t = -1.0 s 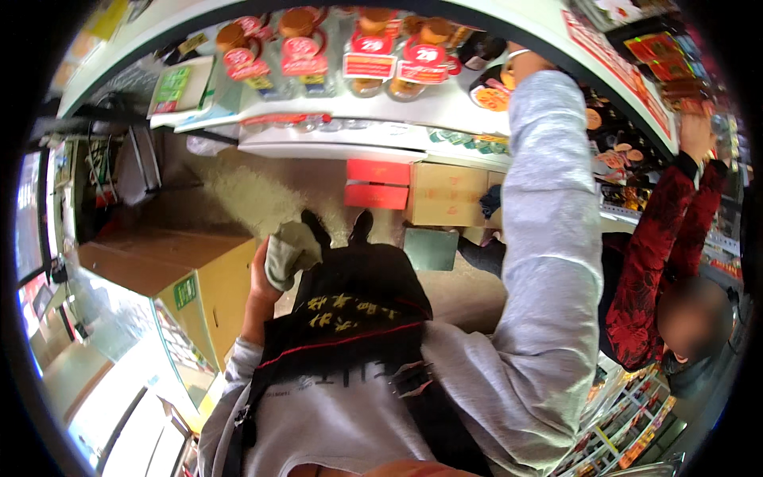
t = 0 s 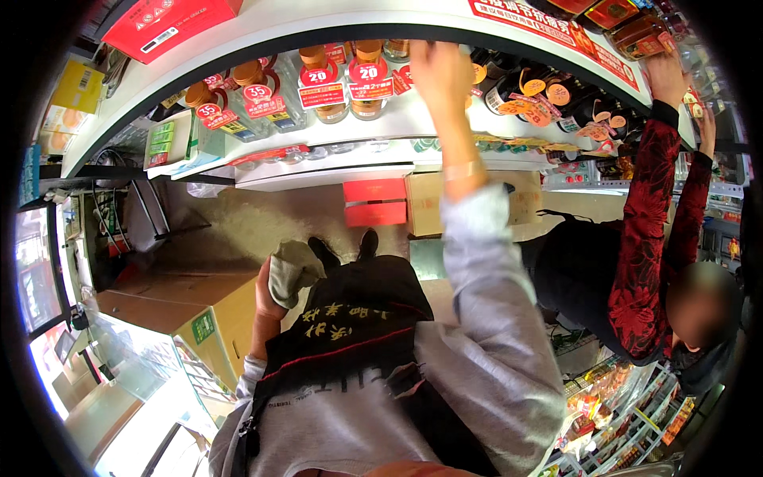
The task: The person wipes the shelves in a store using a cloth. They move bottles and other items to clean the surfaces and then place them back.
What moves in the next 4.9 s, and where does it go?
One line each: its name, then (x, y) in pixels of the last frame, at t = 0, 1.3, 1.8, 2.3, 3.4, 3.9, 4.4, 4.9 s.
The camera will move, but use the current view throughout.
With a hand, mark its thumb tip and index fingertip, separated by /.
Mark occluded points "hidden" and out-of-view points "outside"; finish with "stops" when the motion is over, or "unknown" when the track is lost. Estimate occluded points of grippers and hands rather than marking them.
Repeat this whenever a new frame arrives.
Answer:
grey-green cloth: (292, 272) (304, 263) stops
clear bottle with orange cap and red 20 tag: (368, 81) (368, 81) (371, 79) (376, 75) (454, 76) stops
clear bottle with red price tag: hidden hidden hidden hidden (368, 49) (368, 49) (362, 61) (353, 65)
right hand: (423, 56)/(430, 57) (431, 114)/(468, 106) (356, 112)/(386, 90) (369, 108)/(393, 83) (429, 121)/(453, 112) (351, 84)/(355, 58) (348, 75)/(344, 63) (342, 76)/(342, 61)

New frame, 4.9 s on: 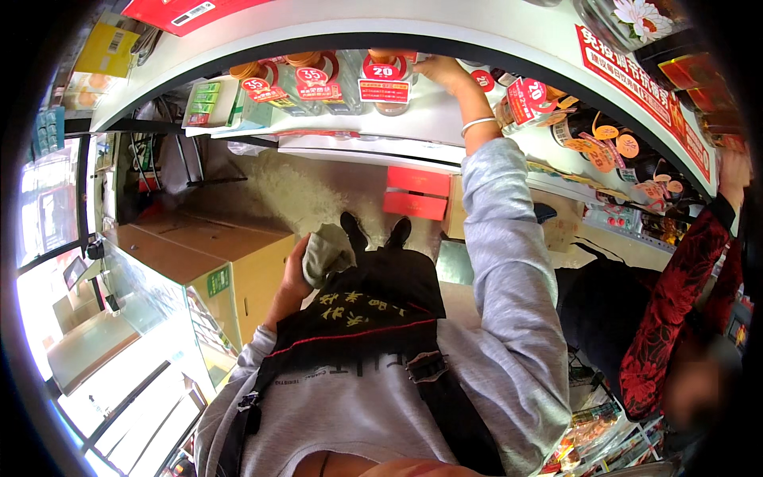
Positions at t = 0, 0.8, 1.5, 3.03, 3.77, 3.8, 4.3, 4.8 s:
grey-green cloth: (328, 253) (328, 243) (317, 250) (407, 109) (397, 102) (396, 106) (362, 229) (343, 228)
clear bottle with orange cap and red 20 tag: (385, 81) (385, 81) (385, 81) (465, 111) (469, 110) (469, 109) (412, 92) (395, 87)
clear bottle with red price tag: (420, 61) (468, 77) (462, 78) (465, 70) stops
left hand: (307, 235)/(326, 233) (309, 225)/(329, 224) (297, 234)/(316, 229) (410, 118)/(391, 87) (409, 125)/(410, 103) (405, 133)/(407, 111) (351, 225)/(353, 214) (331, 224)/(334, 213)
right hand: (406, 68)/(408, 51) (449, 82)/(493, 71) (441, 97)/(487, 89) (438, 122)/(462, 116) (438, 125)/(470, 112) (438, 125)/(469, 112) (396, 114)/(421, 99) (381, 116)/(408, 92)

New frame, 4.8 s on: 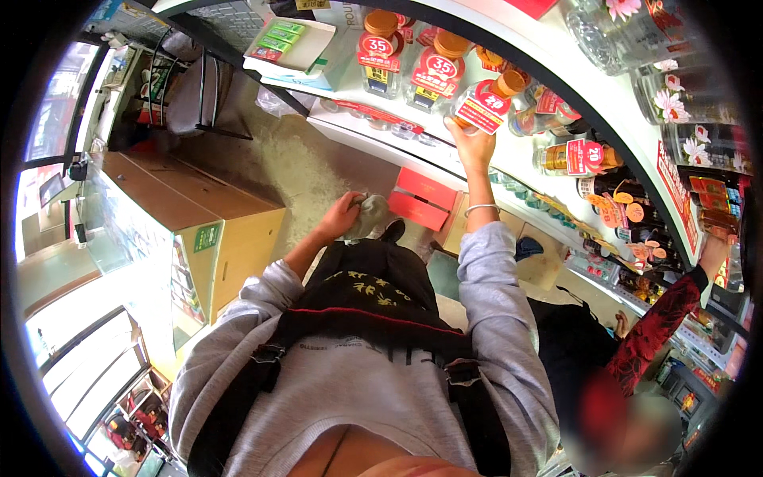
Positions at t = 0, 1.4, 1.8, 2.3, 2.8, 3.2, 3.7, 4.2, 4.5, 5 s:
grey-green cloth: (368, 215) (341, 214) (343, 222) (339, 225) stops
clear bottle with red price tag: (540, 112) (551, 112) (533, 107) (508, 83) (485, 70) (482, 69) stops
left hand: (358, 207)/(363, 197) (332, 209)/(337, 201) (332, 217)/(335, 209) stops
right hand: (447, 122)/(477, 110) (518, 110)/(554, 119) (510, 111)/(532, 102) (491, 89)/(489, 78) (488, 87)/(486, 79) (485, 87)/(482, 80) (484, 85)/(480, 79) (482, 82)/(476, 75) (491, 96)/(495, 80) (447, 125)/(470, 105)

